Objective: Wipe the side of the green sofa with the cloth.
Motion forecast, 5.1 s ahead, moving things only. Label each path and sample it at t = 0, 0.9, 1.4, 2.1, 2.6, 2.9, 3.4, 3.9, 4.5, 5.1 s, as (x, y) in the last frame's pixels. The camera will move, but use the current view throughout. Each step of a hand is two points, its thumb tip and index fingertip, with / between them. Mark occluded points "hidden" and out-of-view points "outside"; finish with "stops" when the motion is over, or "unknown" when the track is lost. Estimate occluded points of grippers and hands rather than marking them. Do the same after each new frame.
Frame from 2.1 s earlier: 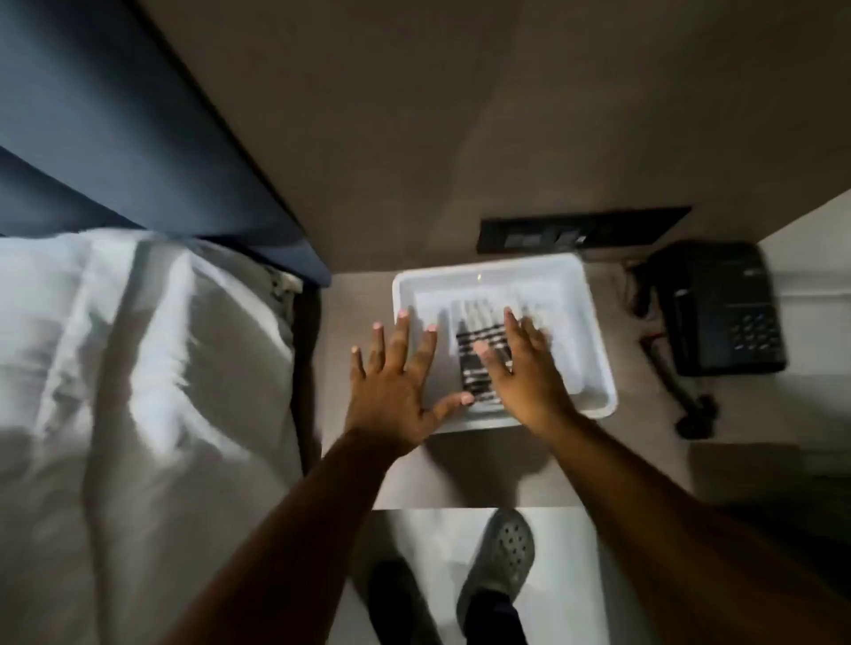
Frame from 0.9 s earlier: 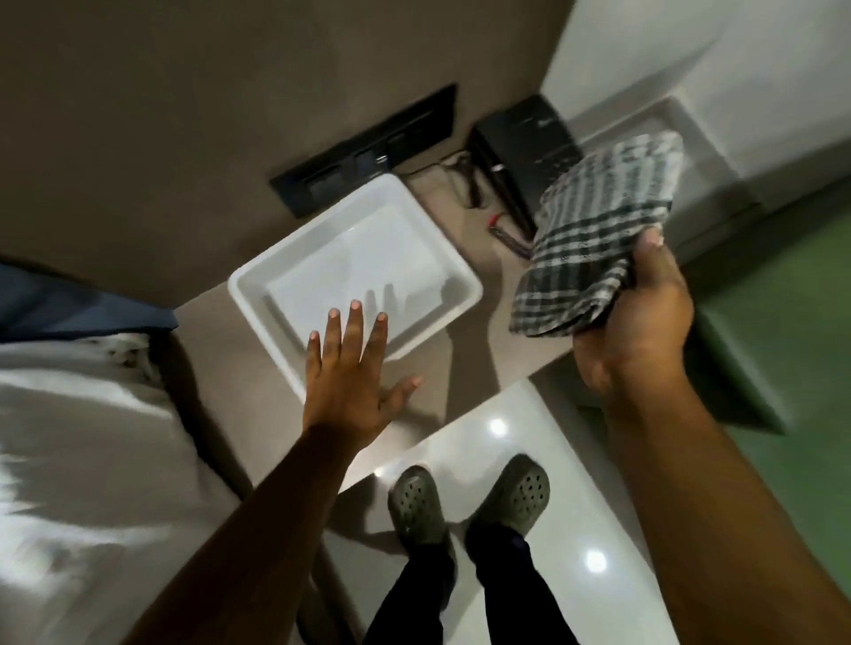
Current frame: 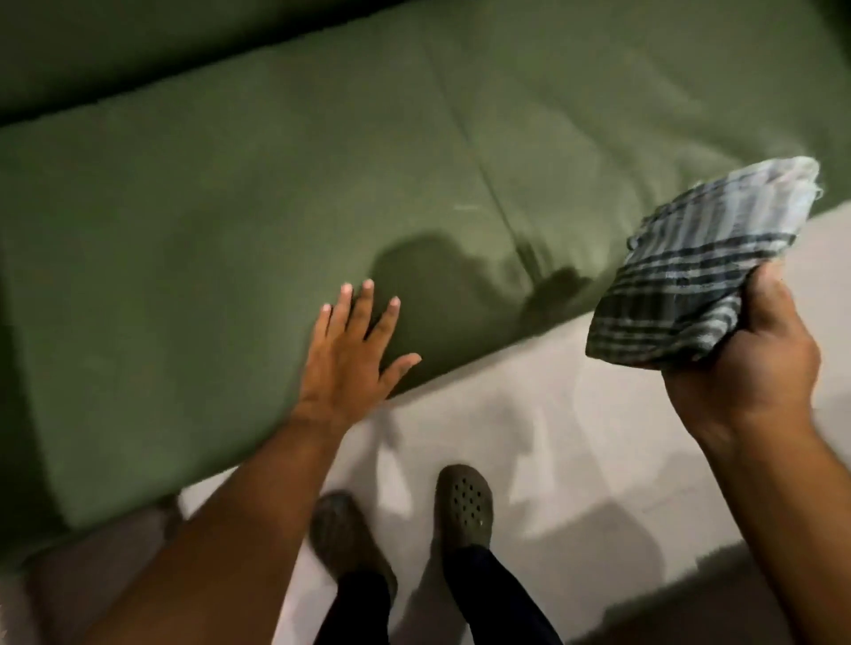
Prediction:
gray and white checked cloth: (698, 263) (761, 373) (760, 252) (763, 232) (686, 271) (724, 261) (778, 232) (666, 289) (701, 268) (713, 259)
left hand: (414, 354)/(388, 303) (756, 258)/(793, 194) (844, 216)/outside (850, 217)/outside (845, 216)/outside (844, 216)/outside (831, 215)/outside (748, 268)/(792, 208) (727, 262)/(774, 202) (722, 261)/(770, 200)
right hand: (760, 268)/(711, 241) (781, 384)/(780, 365) (765, 255)/(749, 244) (786, 233)/(793, 238) (711, 267)/(699, 270) (723, 255)/(743, 261) (783, 229)/(801, 239) (649, 283)/(690, 290) (695, 261)/(705, 258) (705, 256)/(719, 258)

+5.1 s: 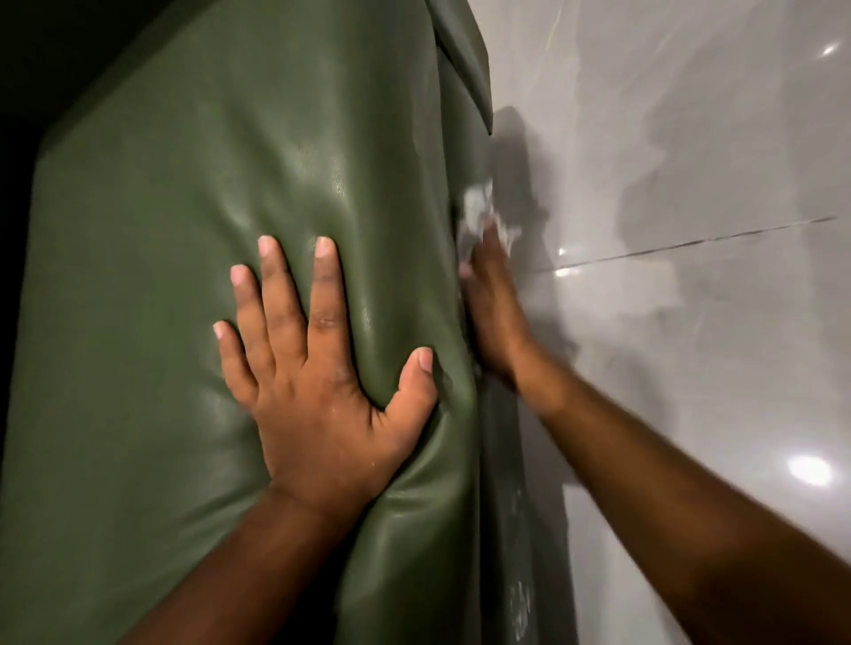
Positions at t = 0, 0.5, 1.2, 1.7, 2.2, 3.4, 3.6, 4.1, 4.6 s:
gray and white checked cloth: (476, 233) (472, 197) (487, 403) outside (488, 480) (499, 517) outside (500, 397) (495, 541)
left hand: (422, 345)/(312, 244) (425, 346)/(315, 246) (417, 349)/(315, 247) outside outside outside outside outside outside
right hand: (459, 262)/(479, 220) (454, 217)/(470, 179) (470, 435)/(495, 376) outside (469, 511)/(485, 450) (482, 542)/(506, 481) outside (486, 424)/(505, 373) (469, 590)/(486, 522)

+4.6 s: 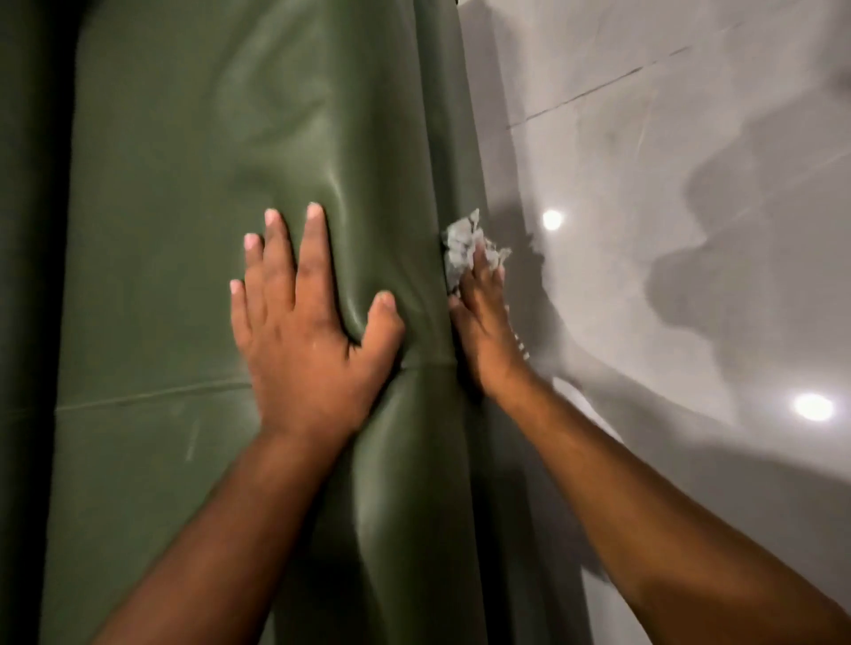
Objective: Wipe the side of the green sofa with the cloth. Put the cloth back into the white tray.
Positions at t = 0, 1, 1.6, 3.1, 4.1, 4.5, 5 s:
gray and white checked cloth: (468, 259) (492, 434) (478, 264) (463, 82) hidden hidden hidden
left hand: (384, 292)/(306, 207) (405, 447)/(336, 349) (410, 232)/(338, 97) (303, 252)/(190, 186) unknown
right hand: (449, 295)/(461, 254) (480, 471)/(490, 419) (468, 288)/(486, 253) outside unknown

